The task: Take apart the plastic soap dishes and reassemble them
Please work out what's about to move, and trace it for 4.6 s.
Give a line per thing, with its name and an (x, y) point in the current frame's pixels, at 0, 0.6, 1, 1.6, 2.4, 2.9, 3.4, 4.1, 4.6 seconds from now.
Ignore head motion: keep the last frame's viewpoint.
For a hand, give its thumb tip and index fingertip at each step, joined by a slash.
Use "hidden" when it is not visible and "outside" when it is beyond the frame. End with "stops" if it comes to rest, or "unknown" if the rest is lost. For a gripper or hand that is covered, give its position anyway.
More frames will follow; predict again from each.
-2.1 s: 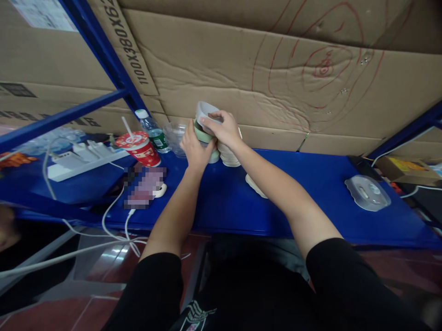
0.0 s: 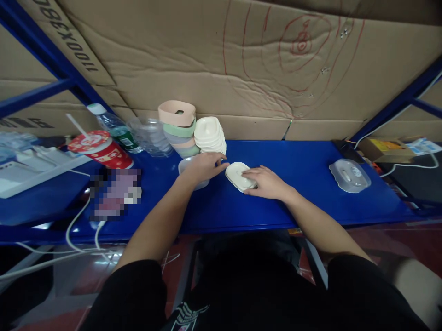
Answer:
cream soap dish base: (240, 177) (223, 125) (207, 123) stops
clear soap dish lid: (349, 174) (349, 174) (349, 174) (346, 174) (258, 160) (229, 158) (219, 177) (234, 170) (241, 153)
lavender slotted soap dish: (349, 177) (349, 177) (349, 177) (345, 178) (256, 175) (249, 173) (252, 171) (262, 154) (277, 149)
cream soap dish base: hidden hidden hidden hidden (256, 181) (250, 177) (253, 175) (264, 169) (264, 169)
left hand: (226, 164)/(226, 161) (213, 146)/(213, 147) (205, 143)/(205, 147) (214, 145)/(213, 145) (235, 170)/(229, 148) (215, 149)/(217, 145) (209, 166)/(210, 168) (219, 169)/(220, 159) (238, 168)/(230, 151)
right hand: (244, 192)/(238, 178) (216, 139)/(223, 136) (194, 131)/(202, 121) (330, 151)/(344, 144) (258, 173)/(256, 154) (248, 193)/(242, 164) (255, 186)/(249, 160) (258, 168)/(264, 146) (268, 157)/(281, 142)

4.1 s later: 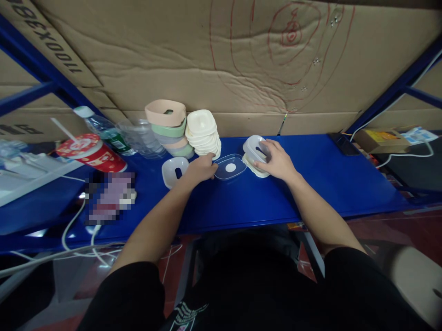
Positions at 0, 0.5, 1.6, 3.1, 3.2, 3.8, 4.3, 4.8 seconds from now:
clear soap dish lid: (230, 167) (235, 150) (238, 143) stops
lavender slotted soap dish: (256, 150) (272, 144) (276, 146) (276, 146) (271, 144) (255, 159) (242, 174) (242, 175)
cream soap dish base: (256, 167) (256, 167) (255, 158) (247, 178) (247, 176) (245, 177) stops
left hand: (215, 167)/(215, 157) (233, 165)/(225, 148) (241, 176)/(239, 165) (245, 194)/(245, 170) (245, 192)/(245, 169) (242, 182)/(236, 146) (240, 189)/(239, 164) (236, 158)/(238, 150)
right hand: (253, 164)/(258, 142) (264, 153)/(277, 138) (246, 176)/(242, 163) (251, 170)/(249, 159) (258, 158)/(262, 142) (264, 174)/(260, 139) (254, 188)/(239, 161) (244, 182)/(240, 156)

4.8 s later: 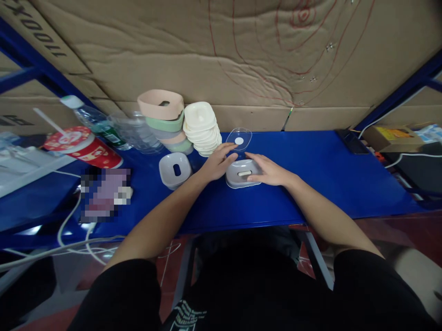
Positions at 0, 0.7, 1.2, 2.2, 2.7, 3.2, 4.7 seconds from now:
clear soap dish lid: (239, 140) (238, 150) (246, 151) (245, 168) (244, 164) (243, 162) (310, 137)
lavender slotted soap dish: (244, 173) (245, 173) (245, 173) (244, 173) (244, 169) (243, 166) (310, 140)
left hand: (237, 154)/(239, 146) (233, 162)/(231, 155) (223, 146)/(224, 146) (237, 171)/(231, 163) (235, 164)/(231, 156) (235, 164)/(229, 154) (219, 156)/(208, 155)
right hand: (245, 180)/(242, 153) (251, 166)/(249, 142) (254, 164)/(256, 131) (255, 183)/(246, 154) (252, 182)/(247, 153) (250, 178)/(246, 149) (259, 166)/(256, 154)

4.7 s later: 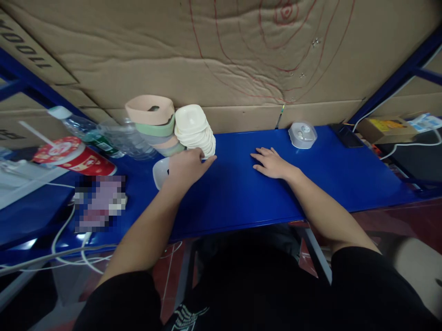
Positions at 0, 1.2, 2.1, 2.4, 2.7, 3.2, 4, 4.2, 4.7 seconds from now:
lavender slotted soap dish: (162, 173) (162, 173) (183, 179) (189, 180) (201, 177) (235, 168) (239, 169) stops
cream soap dish base: (190, 120) (237, 159) (233, 170) (233, 170) (233, 170) (233, 170) (239, 172) stops
left hand: (213, 158)/(202, 158) (225, 171)/(219, 164) unknown
right hand: (254, 166)/(251, 154) (255, 170)/(250, 154) (254, 171)/(251, 154) (254, 171)/(250, 155) (254, 171)/(250, 156) (251, 172)/(245, 163) (246, 188)/(238, 158) (245, 184)/(239, 156) (247, 181)/(241, 156)

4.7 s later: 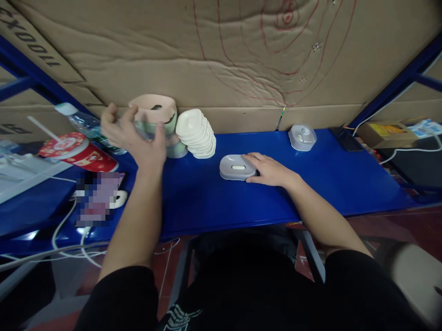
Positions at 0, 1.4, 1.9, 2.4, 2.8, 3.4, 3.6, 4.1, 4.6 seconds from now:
lavender slotted soap dish: (237, 166) (237, 167) (237, 167) (237, 167) (237, 167) (239, 166) (239, 166) (239, 166) (275, 141)
clear soap dish lid: hidden (125, 127) (109, 120) (83, 100) (233, 158) (239, 162) (239, 162) (239, 162) (275, 138)
left hand: (161, 126)/(133, 108) (123, 124)/(120, 126) (106, 122)/(108, 123) (84, 134)/(91, 113) (213, 146)/(218, 150) (229, 161)/(224, 158) (229, 163)/(224, 158) (229, 162)/(225, 165) (231, 172)/(227, 164)
right hand: (246, 181)/(240, 156) (247, 181)/(241, 157) (247, 181)/(241, 156) (241, 175)/(243, 138) (242, 174)/(240, 139) (248, 179)/(242, 147) (248, 179)/(242, 147) (247, 179)/(237, 154) (263, 151)/(275, 132)

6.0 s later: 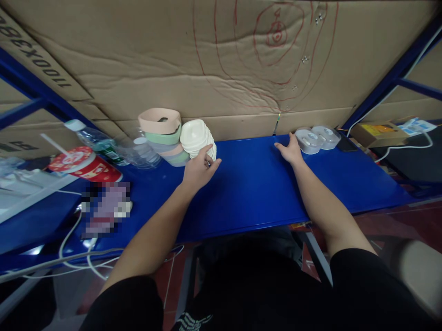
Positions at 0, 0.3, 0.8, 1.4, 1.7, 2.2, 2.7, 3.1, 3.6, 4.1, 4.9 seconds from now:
cream soap dish base: (193, 133) (193, 133) (196, 132) (242, 172) (243, 173) (243, 173) (243, 173) (243, 173) (240, 173) stops
pink slotted soap dish: (160, 120) (160, 120) (160, 120) (160, 120) (160, 120) (160, 121) (226, 144) (240, 169) stops
left hand: (218, 160)/(211, 146) (204, 152)/(192, 138) (197, 150)/(194, 143) (222, 175)/(228, 169) (184, 143)/(169, 129) (174, 132)/(146, 120) (218, 167)/(207, 151) (227, 183)/(227, 169) (227, 180)/(228, 168) (138, 146)/(127, 137) (139, 145)/(132, 145)
right hand: (275, 144)/(288, 132) (261, 155)/(267, 141) (257, 161)/(260, 149) (261, 159)/(261, 149) (260, 159)/(261, 151) (259, 160)/(261, 151) (257, 149)/(255, 142) (250, 162)/(248, 160) (249, 167)/(249, 161) stops

